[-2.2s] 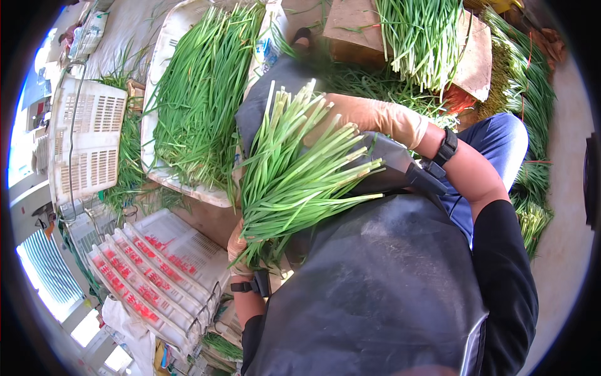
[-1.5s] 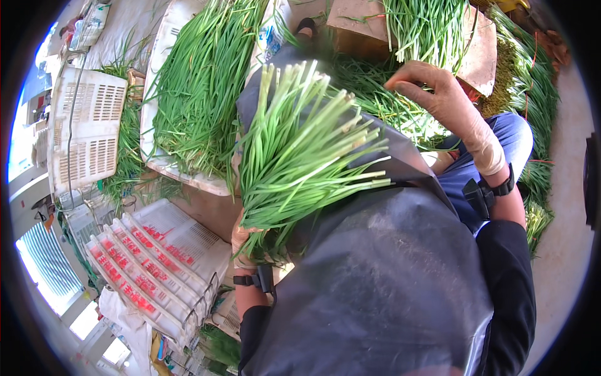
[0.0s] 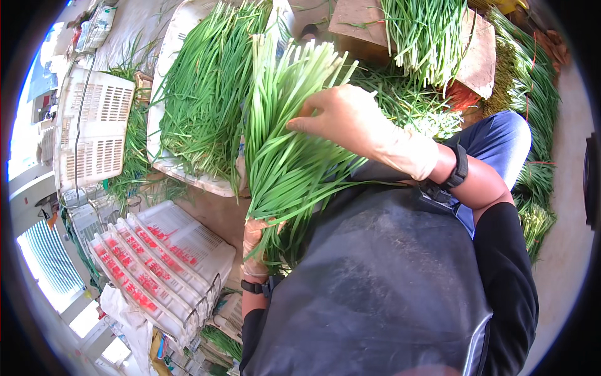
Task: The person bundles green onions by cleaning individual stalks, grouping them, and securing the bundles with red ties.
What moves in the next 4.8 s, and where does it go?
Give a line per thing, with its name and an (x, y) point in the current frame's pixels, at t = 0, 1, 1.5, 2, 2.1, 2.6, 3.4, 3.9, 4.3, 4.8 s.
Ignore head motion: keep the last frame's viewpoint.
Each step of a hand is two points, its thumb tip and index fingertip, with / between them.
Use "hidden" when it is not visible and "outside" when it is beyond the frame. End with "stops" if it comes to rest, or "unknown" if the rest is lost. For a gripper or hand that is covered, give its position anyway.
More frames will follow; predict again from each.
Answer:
bunch of green onions: (286, 146) (295, 146) (292, 164) (277, 175) (273, 178) (264, 171) (231, 100) outside outside outside
left hand: (269, 220)/(279, 208) (267, 214)/(273, 197) (246, 219)/(232, 192) (231, 224)/(221, 198) (221, 217)/(214, 192) (221, 230)/(188, 194) (242, 125)/(247, 100) outside outside outside
right hand: (299, 124)/(309, 116) (311, 125)/(312, 129) (363, 85)/(356, 63) (370, 95)/(367, 71) (328, 126)/(302, 61) (336, 183)/(299, 134) (320, 171)/(307, 84) outside outside outside

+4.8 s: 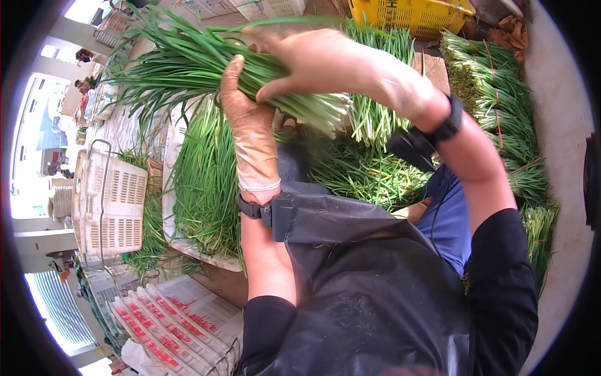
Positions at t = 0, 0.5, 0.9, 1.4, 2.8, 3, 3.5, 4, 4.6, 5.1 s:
bunch of green onions: (221, 70) (198, 114) (178, 129) (179, 148) (193, 177) (190, 176) (223, 168) (246, 171) (238, 190) (235, 210)
single green onion leaf: hidden hidden (253, 170) (299, 186) hidden hidden hidden hidden hidden hidden
single green onion leaf: hidden hidden hidden hidden hidden hidden hidden hidden (344, 223) (319, 224)
left hand: (237, 58)/(249, 43) (153, 107)/(167, 82) (141, 125)/(158, 103) (139, 150)/(154, 124) (212, 181)/(190, 144) (208, 197)/(198, 145) (259, 185)/(279, 151) (289, 203)/(297, 192) (269, 235)/(276, 216) (256, 293)/(265, 270)
right hand: (264, 93)/(255, 30) (336, 126)/(328, 128) (278, 196)/(268, 160) (361, 186)/(356, 189) (308, 201)/(280, 120) (294, 195)/(268, 136) (294, 173)/(277, 153) (288, 183)/(293, 170) (359, 245)/(356, 250) (280, 157)/(280, 153)

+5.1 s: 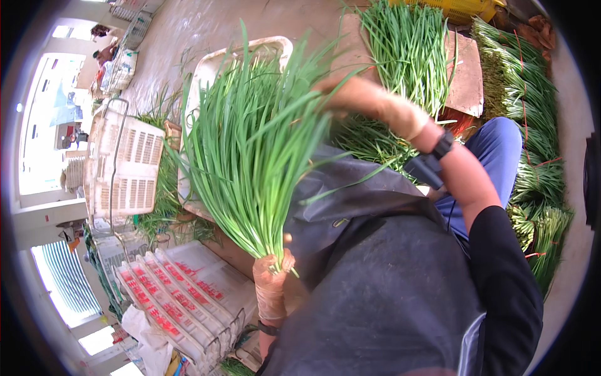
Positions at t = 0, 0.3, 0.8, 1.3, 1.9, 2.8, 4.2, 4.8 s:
bunch of green onions: (258, 164) (261, 176) (256, 175) (266, 169) (263, 175) (258, 153) (407, 44) (413, 46)
left hand: (272, 257)/(284, 232) (262, 242)/(273, 231) (263, 235)/(274, 215) (284, 235)/(294, 225) (306, 242)/(306, 213) (322, 213)/(312, 187) (390, 64)/(382, 74) (404, 49)/(403, 57)
right hand: (314, 108)/(314, 106) (411, 58)/(401, 57) (338, 187)/(330, 162) (309, 161)/(315, 162) (311, 184)/(304, 161) (310, 201)/(303, 165) (404, 84)/(432, 73) (420, 83)/(436, 77)

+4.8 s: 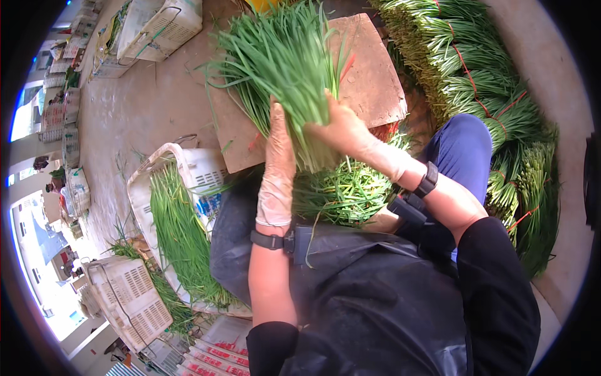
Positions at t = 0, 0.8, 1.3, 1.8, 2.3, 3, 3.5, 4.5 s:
bunch of green onions: (286, 80) (284, 75) (275, 69) (274, 67) (274, 67) (289, 83) (290, 82) (279, 89)
red tie: (347, 66) (347, 66) (347, 66) (347, 66) (347, 66) (347, 66) (347, 66) (329, 79)
left hand: (271, 105)/(283, 99) (304, 110)/(267, 100) (332, 111)/(280, 94) (338, 112)/(282, 96) (335, 112)/(282, 97) (251, 103)/(261, 107) (287, 101)/(252, 100) (249, 136)/(246, 135)
right hand: (311, 127)/(331, 97) (306, 130)/(323, 98) (287, 67)/(282, 55) (274, 52)/(277, 41) (269, 39)/(270, 43) (333, 101)/(335, 99) (325, 110)/(323, 98) (334, 86)/(332, 89)

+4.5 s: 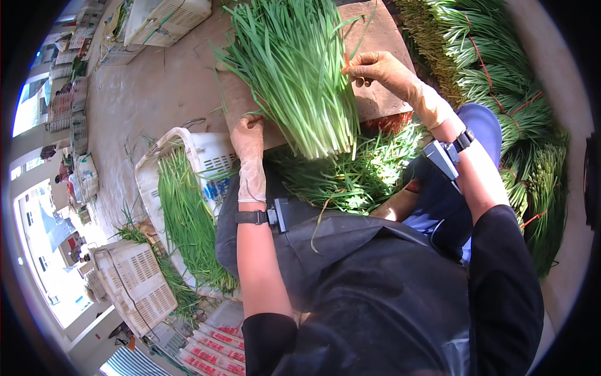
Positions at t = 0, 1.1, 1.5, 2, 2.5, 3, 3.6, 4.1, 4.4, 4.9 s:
bunch of green onions: (299, 77) (299, 77) (299, 77) (299, 77) (299, 77) (299, 77) (325, 67) (318, 70) (307, 70) (310, 72)
red tie: (346, 64) (307, 79) (294, 92) (290, 92) (294, 90) (312, 79) (333, 68) (317, 71) (306, 80) (306, 80)
single green onion leaf: hidden hidden hidden hidden hidden hidden hidden hidden (283, 89) (308, 264)
left hand: (262, 119)/(259, 117) (316, 94)/(305, 95) (300, 110)/(294, 105) (292, 95)/(281, 91) (292, 95)/(284, 86) (299, 66)/(294, 62) (335, 100)/(297, 80) (302, 100)/(302, 101) (315, 114)/(311, 115) (282, 316)/(282, 307)
right hand: (351, 71)/(349, 74) (310, 80)/(308, 83) (300, 90)/(302, 85) (298, 93)/(307, 89) (297, 92)/(301, 87) (300, 73)/(298, 73) (362, 50)/(361, 55) (340, 53)/(340, 58) (323, 72)/(322, 66) (325, 68)/(317, 53)

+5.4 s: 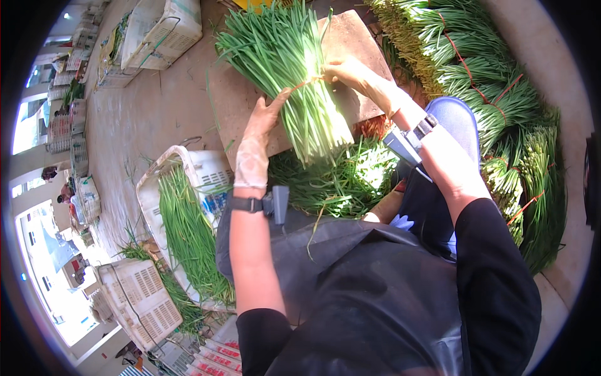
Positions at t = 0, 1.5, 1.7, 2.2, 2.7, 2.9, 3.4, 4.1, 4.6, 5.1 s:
bunch of green onions: (296, 83) (306, 77) (311, 75) (304, 76) (301, 76) (305, 79) (309, 87) (307, 72) (299, 84) (295, 80)
red tie: (305, 84) (306, 76) (309, 79) (303, 81) (298, 81) (295, 82) (299, 81) (309, 83) (282, 84) (286, 95)
left hand: (279, 97)/(265, 99) (282, 76)/(262, 75) (293, 100)/(281, 99) (299, 132)/(295, 136) (291, 104)/(273, 87) (300, 100)/(285, 90) (295, 99)/(284, 81) (335, 115)/(283, 88) (300, 109)/(267, 82) (304, 114)/(272, 86)
right hand: (315, 72)/(319, 78) (326, 73)/(332, 78) (331, 73)/(336, 81) (326, 74)/(331, 81) (329, 77)/(325, 72) (327, 82)/(298, 79) (341, 81)/(311, 79) (331, 77)/(333, 72) (265, 74)/(267, 70) (243, 81)/(245, 80)

